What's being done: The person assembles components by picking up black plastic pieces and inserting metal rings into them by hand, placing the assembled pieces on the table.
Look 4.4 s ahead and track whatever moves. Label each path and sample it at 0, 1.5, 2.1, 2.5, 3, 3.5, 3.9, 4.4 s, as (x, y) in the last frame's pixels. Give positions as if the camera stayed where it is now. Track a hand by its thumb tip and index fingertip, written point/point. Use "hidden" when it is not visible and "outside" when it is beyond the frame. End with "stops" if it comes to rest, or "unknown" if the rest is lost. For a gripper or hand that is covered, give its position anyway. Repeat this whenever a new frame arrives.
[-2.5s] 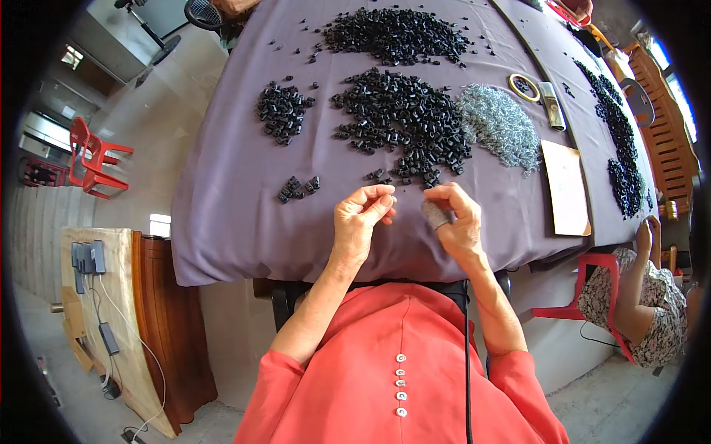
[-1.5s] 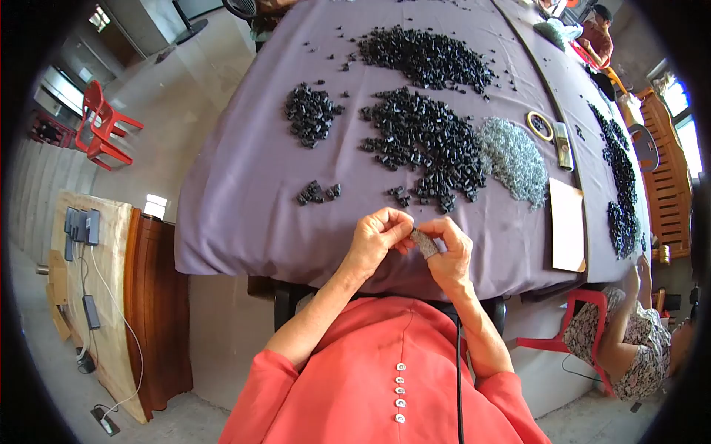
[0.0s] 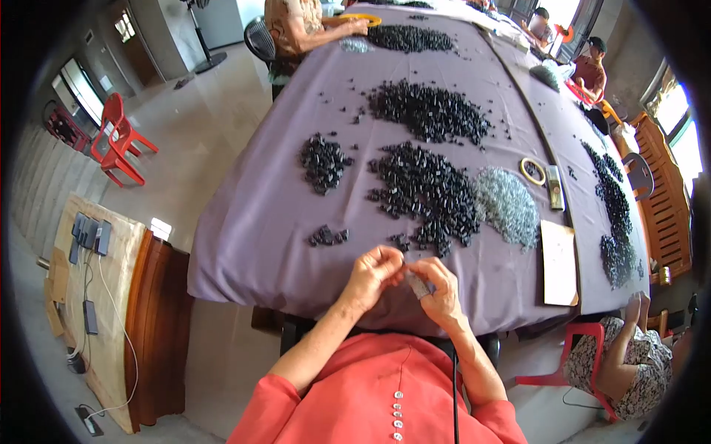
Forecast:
black plastic piece: (403, 268) (389, 250) (398, 256) (405, 260) hidden hidden hidden (404, 269)
left hand: (397, 258)/(399, 257) (381, 246)/(384, 245) (392, 253)/(395, 249) (399, 257)/(401, 255) (397, 256)/(398, 259) (398, 261)/(397, 264) (401, 264)/(402, 267) (401, 262)/(404, 263)
right hand: (415, 279)/(414, 267) (389, 241)/(389, 229) (417, 262)/(412, 254) (412, 263)/(407, 255) (410, 261)/(406, 254) (408, 264)/(411, 262) (405, 272)/(411, 271) (407, 274)/(413, 271)

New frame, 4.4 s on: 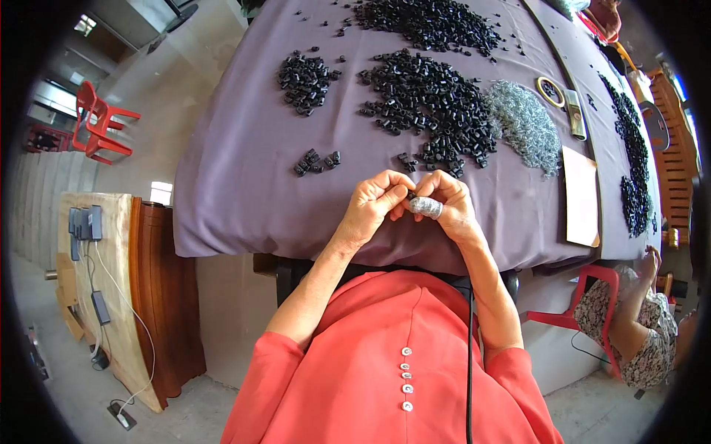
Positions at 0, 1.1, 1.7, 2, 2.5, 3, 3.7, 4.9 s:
right hand: (414, 202)/(421, 198) (410, 204)/(422, 202) (411, 196)/(419, 195) (409, 199)/(418, 198) (411, 195)/(421, 196) (415, 198)/(422, 198) (409, 190)/(420, 192) (401, 198)/(404, 193)

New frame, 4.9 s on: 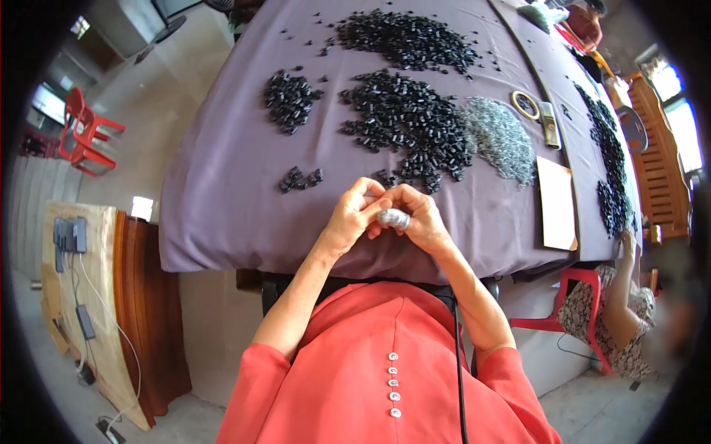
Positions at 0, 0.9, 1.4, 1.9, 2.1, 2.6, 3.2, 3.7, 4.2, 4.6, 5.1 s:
small metal ring: hidden hidden hidden hidden hidden (428, 191) (391, 194) (390, 197) hidden hidden hidden
black plastic piece: hidden hidden hidden hidden (387, 176) (373, 188) (386, 202) (384, 203) (390, 211) (385, 203) (383, 198)
left hand: (389, 199)/(384, 195) (326, 173)/(316, 174) (328, 176)/(317, 170) (380, 175)/(385, 171) (381, 176)/(385, 170) (370, 183)/(374, 183) (389, 206)/(388, 191) (380, 205)/(382, 191) (385, 212)/(392, 202) (384, 208)/(385, 197) (382, 202)/(381, 192)
right hand: (381, 212)/(384, 207) (487, 171)/(484, 161) (488, 174)/(491, 169) (463, 188)/(465, 178) (462, 189)/(463, 177) (432, 204)/(431, 192) (395, 210)/(394, 196) (393, 211)/(394, 200) (394, 215)/(398, 205) (396, 193)/(399, 187) (404, 148)/(394, 145)

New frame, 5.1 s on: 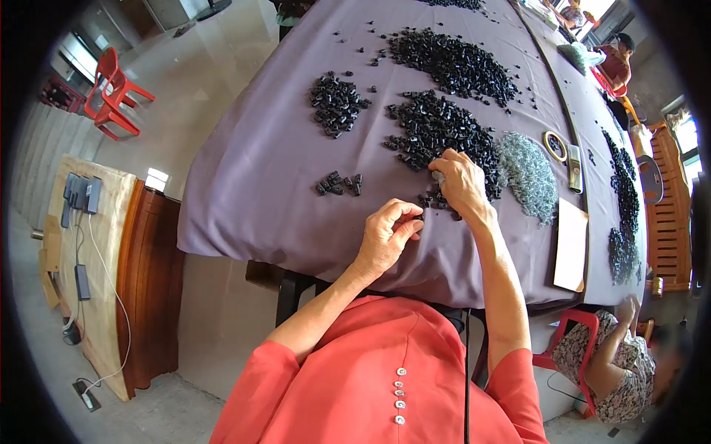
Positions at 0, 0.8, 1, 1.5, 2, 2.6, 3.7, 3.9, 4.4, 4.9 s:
black plastic piece: (419, 218) (417, 214) (420, 216) (421, 220) (423, 223) hidden (426, 232) (397, 218) (361, 183) (366, 189)
small black plastic insert: hidden (426, 218) (424, 218) (423, 221) hidden hidden (427, 233) hidden hidden hidden
left hand: (417, 222)/(418, 212) (414, 212)/(417, 208) (416, 214)/(419, 211) (418, 216)/(422, 216) (421, 220)/(420, 223) (423, 232)/(421, 232) (423, 222)/(421, 218) (399, 206)/(397, 209) (370, 189)/(362, 186) (376, 192)/(367, 185)
right hand: (443, 173)/(434, 168) (433, 221)/(428, 216) (430, 218)/(427, 216) (428, 219)/(427, 220) (428, 224)/(431, 224) (424, 235)/(434, 237) (427, 240)/(428, 225) (489, 212)/(495, 205) (516, 215)/(516, 204) (514, 206)/(514, 198)

